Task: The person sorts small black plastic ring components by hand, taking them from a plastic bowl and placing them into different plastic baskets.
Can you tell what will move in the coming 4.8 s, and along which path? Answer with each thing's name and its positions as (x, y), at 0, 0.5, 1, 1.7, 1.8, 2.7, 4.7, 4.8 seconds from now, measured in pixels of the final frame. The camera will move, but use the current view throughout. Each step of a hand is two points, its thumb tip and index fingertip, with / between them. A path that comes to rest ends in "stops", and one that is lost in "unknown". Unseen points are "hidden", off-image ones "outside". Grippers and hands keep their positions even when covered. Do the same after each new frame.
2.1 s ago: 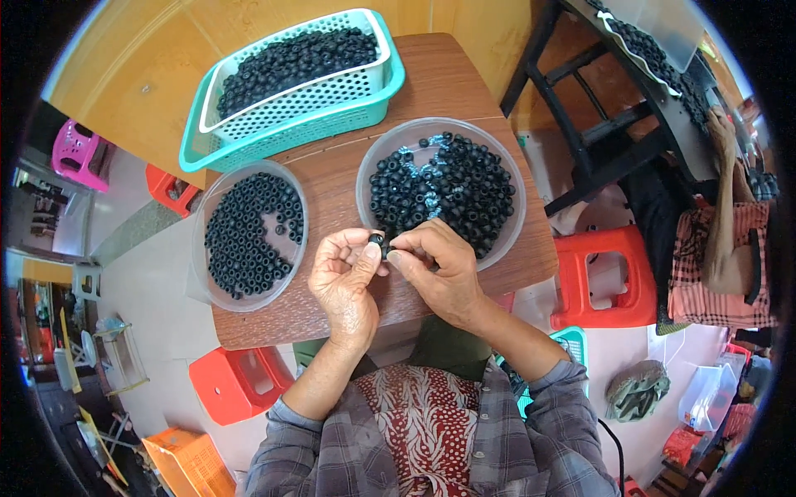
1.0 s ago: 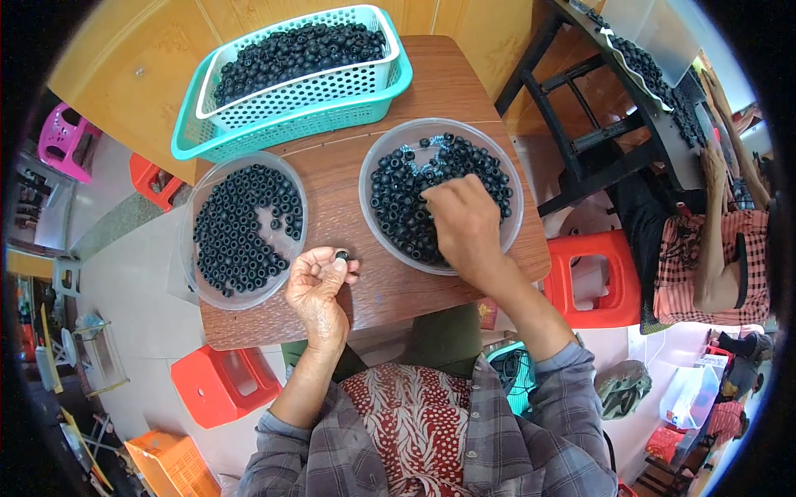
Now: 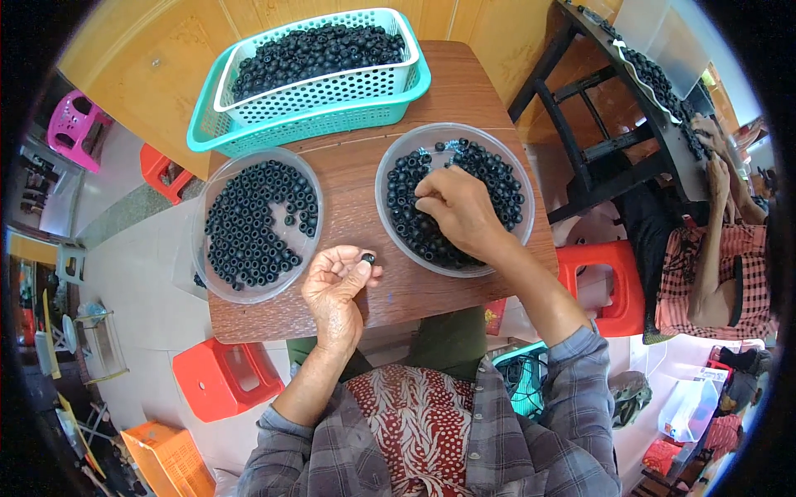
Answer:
small black plastic ring: (368, 258) (407, 255) (413, 266) (413, 270) (414, 270) (417, 272) hidden hidden
left hand: (363, 262)/(352, 254) (400, 260)/(390, 246) (405, 271)/(394, 257) (402, 273)/(396, 263) (403, 273)/(397, 263) (408, 277)/(396, 265) (344, 264)/(356, 248) (345, 264)/(356, 247)
right hand: (421, 206)/(426, 200) (426, 263)/(426, 249) (430, 273)/(426, 260) (426, 279)/(425, 264) (427, 280)/(424, 266) (424, 284)/(431, 264) (482, 279)/(485, 265) (482, 280)/(485, 267)

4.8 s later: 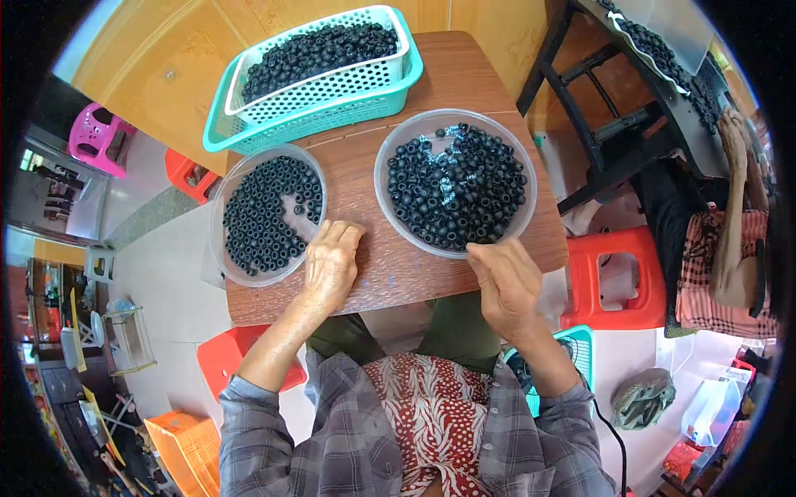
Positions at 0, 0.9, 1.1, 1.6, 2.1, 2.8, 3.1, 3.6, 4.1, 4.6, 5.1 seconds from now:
small black plastic ring: hidden hidden hidden hidden (438, 224) (429, 228) (426, 231) (425, 237) (422, 246) stops
left hand: (348, 250)/(358, 233) (268, 65)/(268, 39) (390, 184)/(401, 167) (432, 228)/(446, 220) (434, 224)/(431, 204) (424, 235)/(419, 213) (426, 237)/(408, 201) (423, 246)/(415, 226) (417, 247)/(413, 235) (414, 252)/(411, 241) (416, 253)/(412, 244)
right hand: (477, 262)/(477, 247) (491, 252)/(490, 236) (494, 250)/(495, 235) (486, 256)/(486, 244) (453, 231)/(456, 213) (438, 239)/(443, 223) (435, 243)/(440, 224) (437, 255)/(437, 233) (465, 197)/(464, 188) (460, 165)/(458, 161) (459, 140)/(448, 139)

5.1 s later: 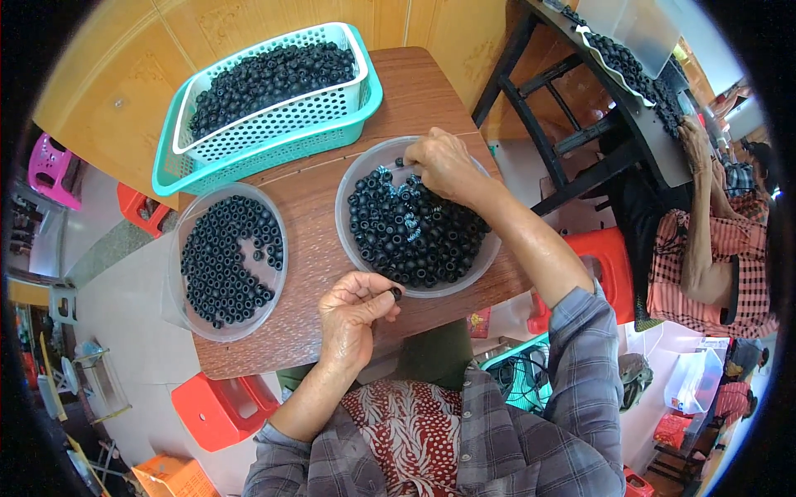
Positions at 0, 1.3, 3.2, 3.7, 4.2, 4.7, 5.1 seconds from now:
small black plastic ring: (394, 293) (399, 295) (419, 235) (417, 241) (414, 248) (407, 250) (401, 251)
left hand: (389, 295)/(384, 286) (392, 297)/(388, 289) (418, 243)/(412, 226) (415, 244)/(408, 224) (410, 238)/(405, 232) (403, 242)/(402, 227) (378, 224)/(382, 225)
right hand: (422, 167)/(412, 167) (422, 176)/(412, 175) (430, 250)/(431, 233) (420, 258)/(423, 248) (422, 259)/(421, 243) (418, 253)/(417, 234) (425, 249)/(426, 241)

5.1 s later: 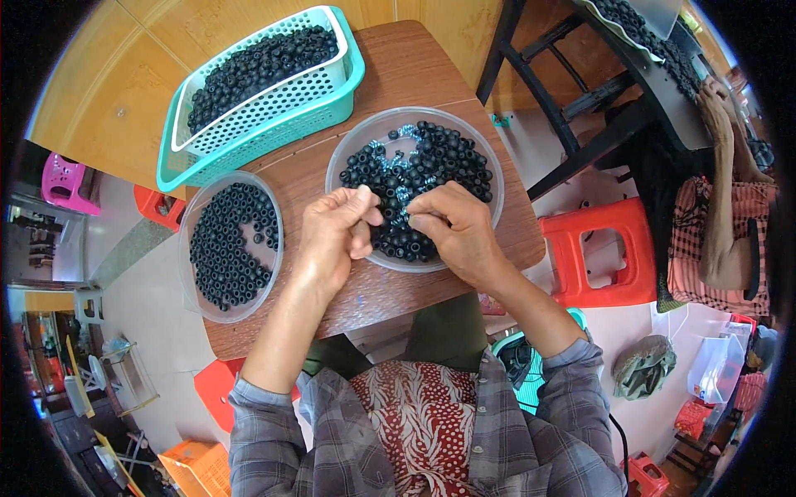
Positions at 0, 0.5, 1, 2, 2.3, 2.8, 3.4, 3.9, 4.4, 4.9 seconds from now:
small black plastic ring: (388, 226) (379, 228) (379, 245) (392, 247) (396, 256) (391, 256) (386, 256) (369, 271) (361, 269) (362, 267)
left hand: (364, 200)/(371, 200) (377, 231)/(384, 212) (385, 254)/(377, 223) (393, 257)/(383, 240) (397, 264)/(387, 251) (391, 269)/(383, 256) (385, 266)/(376, 251) (364, 276)/(361, 266) (355, 271)/(353, 263) (357, 271)/(355, 263)
right hand: (416, 223)/(416, 214) (418, 229)/(416, 220) (409, 247)/(407, 237) (405, 251)/(405, 240) (403, 257)/(404, 249) (400, 257)/(401, 252) (400, 263)/(404, 252) (406, 268)/(396, 253) (406, 178)/(404, 174) (370, 192)/(376, 188)

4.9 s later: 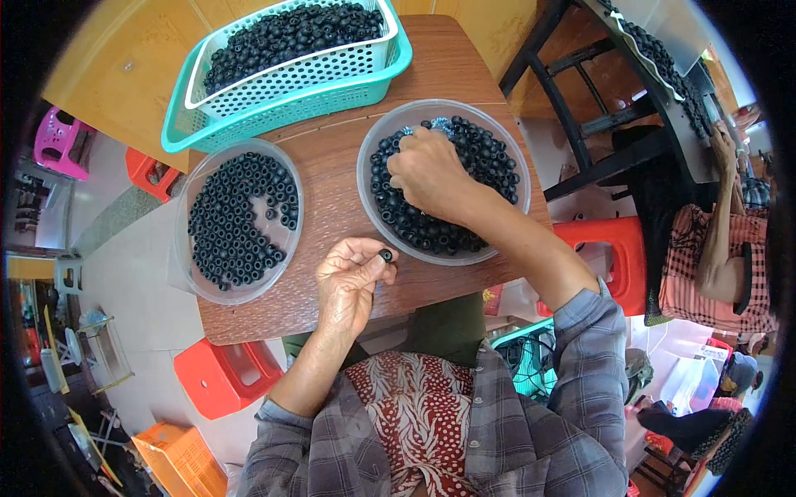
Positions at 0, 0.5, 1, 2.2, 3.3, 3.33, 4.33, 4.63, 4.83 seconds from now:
small black plastic ring: (386, 255) (384, 255) (390, 260) (412, 259) (408, 255) (410, 254) (370, 222) (356, 210) (346, 202)
left hand: (380, 259)/(378, 250) (378, 257)/(376, 250) (383, 263)/(381, 253) (405, 264)/(398, 252) (402, 259)/(392, 245) (401, 259)/(391, 245) (404, 267)/(397, 257) (396, 258)/(386, 246) (349, 208)/(332, 194)
right hand: (396, 179)/(403, 175) (397, 182)/(400, 173) (421, 250)/(422, 237) (431, 265)/(431, 254) (423, 264)/(424, 246) (424, 265)/(425, 246) (408, 270)/(411, 259) (402, 271)/(403, 246) (403, 276)/(417, 225)

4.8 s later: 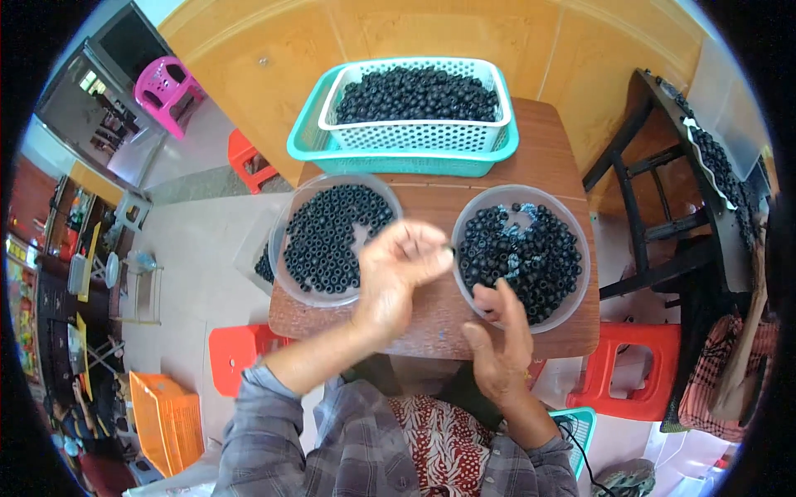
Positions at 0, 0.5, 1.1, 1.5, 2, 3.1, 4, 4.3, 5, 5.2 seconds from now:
left hand: (452, 258)/(441, 243) (363, 81)/(356, 70) (321, 389)/(324, 384) (324, 419)/(327, 414) (327, 401)/(331, 397) (320, 353)/(327, 348) (319, 359)/(323, 351) (363, 377)/(369, 365) (441, 320)/(446, 304) (445, 310)/(449, 297)
right hand: (472, 325)/(496, 287) (502, 334)/(504, 320) (447, 405)/(440, 398) (484, 381)/(484, 379) (494, 374)/(492, 375) (496, 355)/(494, 354) (512, 399)/(508, 392) (541, 320)/(544, 313) (469, 315)/(488, 311) (457, 335)/(473, 331)

